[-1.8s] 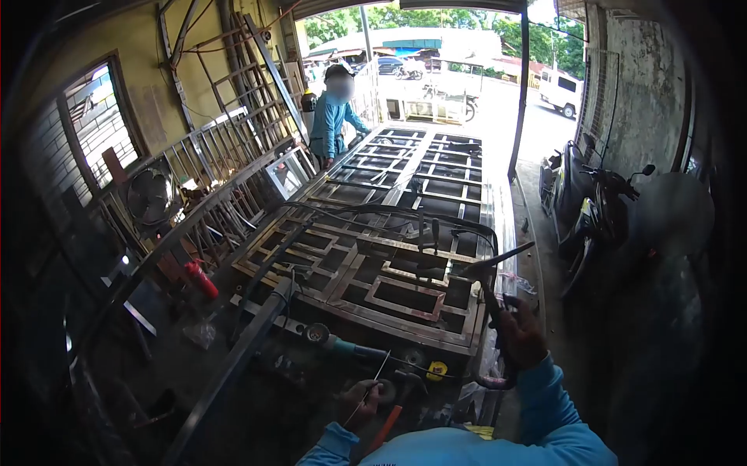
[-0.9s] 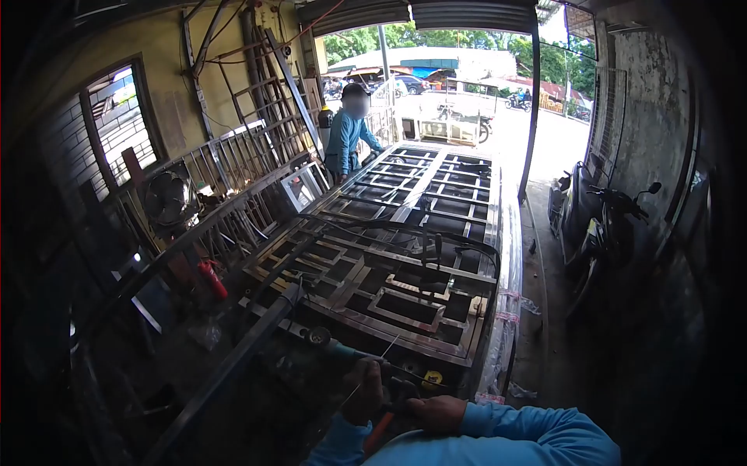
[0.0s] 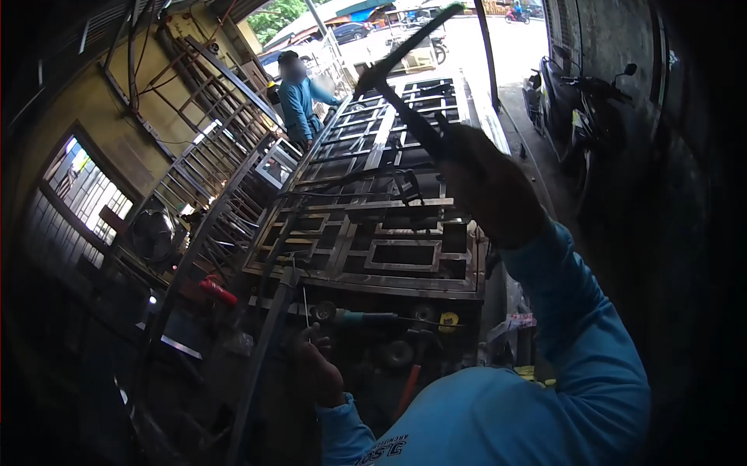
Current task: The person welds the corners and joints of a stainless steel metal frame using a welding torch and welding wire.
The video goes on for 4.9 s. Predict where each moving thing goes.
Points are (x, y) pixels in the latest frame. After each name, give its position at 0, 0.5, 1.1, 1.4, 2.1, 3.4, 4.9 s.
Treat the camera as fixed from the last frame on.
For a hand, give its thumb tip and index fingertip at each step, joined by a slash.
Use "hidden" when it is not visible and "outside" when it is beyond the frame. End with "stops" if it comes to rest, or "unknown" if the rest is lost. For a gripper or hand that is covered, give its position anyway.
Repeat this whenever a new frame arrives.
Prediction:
black TIG welding torch: (418, 122) (436, 311) (427, 342) (413, 217) (466, 313) (561, 222) (434, 46)
thin silver welding wire: (308, 320) (393, 377) (414, 390) (415, 378) (424, 363) (439, 344) (445, 167)
left hand: (308, 343)/(312, 328) (401, 368)/(403, 361) (429, 368)/(428, 362) (426, 374)/(424, 365) (434, 362)/(434, 354) (440, 360)/(441, 350) (446, 166)/(441, 159)
right hand: (442, 180)/(444, 145) (455, 331)/(456, 307) (447, 360)/(441, 331) (445, 249)/(440, 213) (478, 331)/(482, 302) (578, 241)/(576, 218) (439, 44)/(431, 38)

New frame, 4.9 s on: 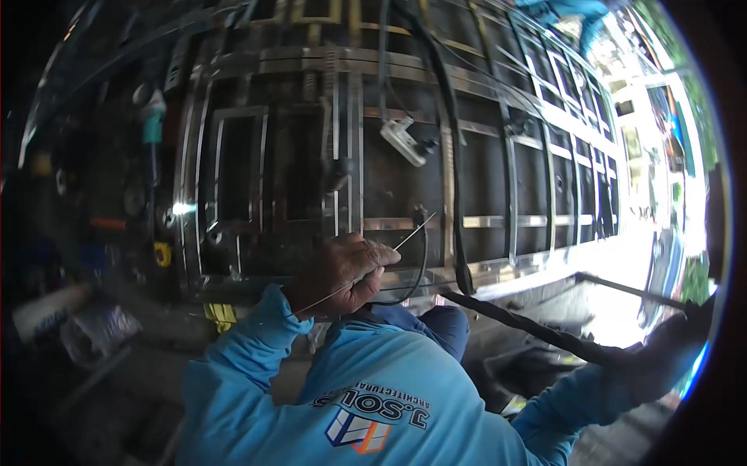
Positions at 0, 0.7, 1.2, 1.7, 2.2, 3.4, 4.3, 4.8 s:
black TIG welding torch: (698, 317) (683, 238) (670, 206) (644, 203) (646, 247) hidden (304, 253) (289, 267)
thin silver welding wire: (368, 267) (374, 354) (461, 358) (447, 347) (433, 337) (390, 273) (348, 285) (345, 287)
left hand: (375, 270)/(395, 257) (383, 335)/(377, 318) (486, 341)/(480, 331) (324, 363)/(318, 365) (423, 351)/(408, 355) (396, 266)/(388, 258) (358, 280)/(348, 272) (358, 282)/(352, 276)

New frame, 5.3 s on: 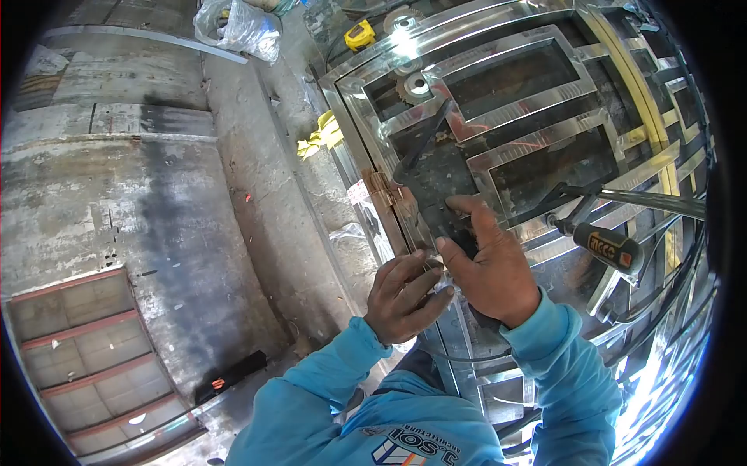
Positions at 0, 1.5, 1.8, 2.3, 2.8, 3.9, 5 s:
black TIG welding torch: (433, 206) (456, 223) hidden hidden (472, 249) (430, 217) (433, 213)
left hand: (441, 299)/(450, 292) (420, 305)/(427, 298) (409, 310)/(411, 305) (416, 333)/(419, 321) (433, 314)/(450, 302) (434, 299)/(443, 281) (439, 297)/(444, 280)
right hand: (448, 244)/(456, 202) (459, 258)/(479, 201) unknown

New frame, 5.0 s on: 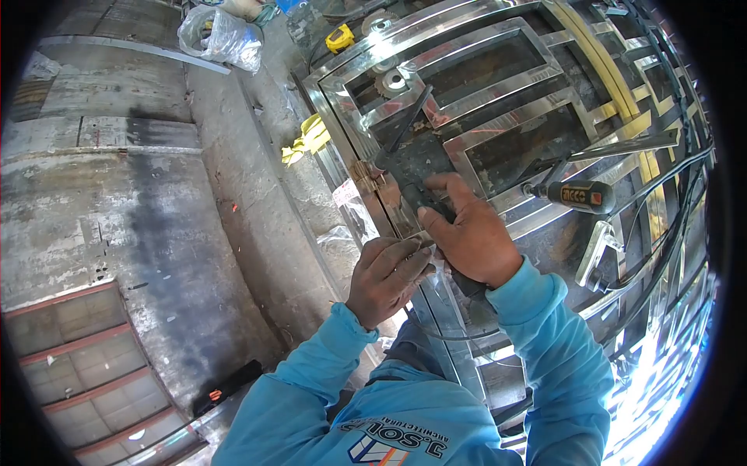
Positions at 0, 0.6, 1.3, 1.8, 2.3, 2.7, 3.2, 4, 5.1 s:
black TIG welding torch: (414, 189) (414, 191) (417, 190) (415, 191) (417, 191) (413, 195) (409, 194) (564, 346) (556, 456)
left hand: (428, 272)/(430, 251) (430, 268)/(429, 251) (431, 265)/(431, 250) (431, 264)/(431, 252) (432, 265)/(432, 253) (431, 264)/(431, 252) (430, 265)/(430, 253) (448, 318)/(450, 302) (546, 450)/(558, 420)
right hand: (428, 214)/(434, 187) (429, 215)/(433, 186) (430, 212)/(434, 184) (428, 216)/(436, 182) (428, 218)/(437, 179) (426, 219)/(431, 187) (424, 224)/(431, 185) (577, 379)/(574, 337) outside/(537, 442)

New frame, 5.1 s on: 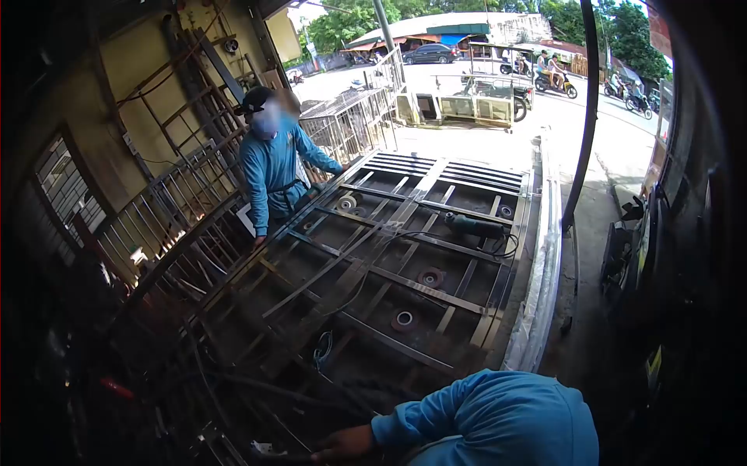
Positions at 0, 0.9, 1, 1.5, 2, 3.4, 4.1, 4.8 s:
black TIG welding torch: (299, 458) outside outside outside outside hidden outside outside
left hand: (303, 465)/outside outside outside outside outside outside outside outside
right hand: (314, 457)/(323, 460) outside outside outside outside (85, 414)/(60, 376) outside outside

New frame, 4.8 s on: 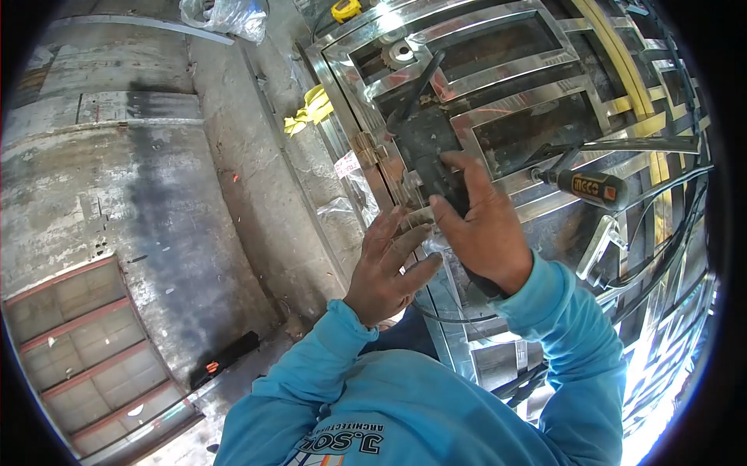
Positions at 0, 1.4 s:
right hand: (441, 202)/(450, 157) (429, 204)/(436, 165)

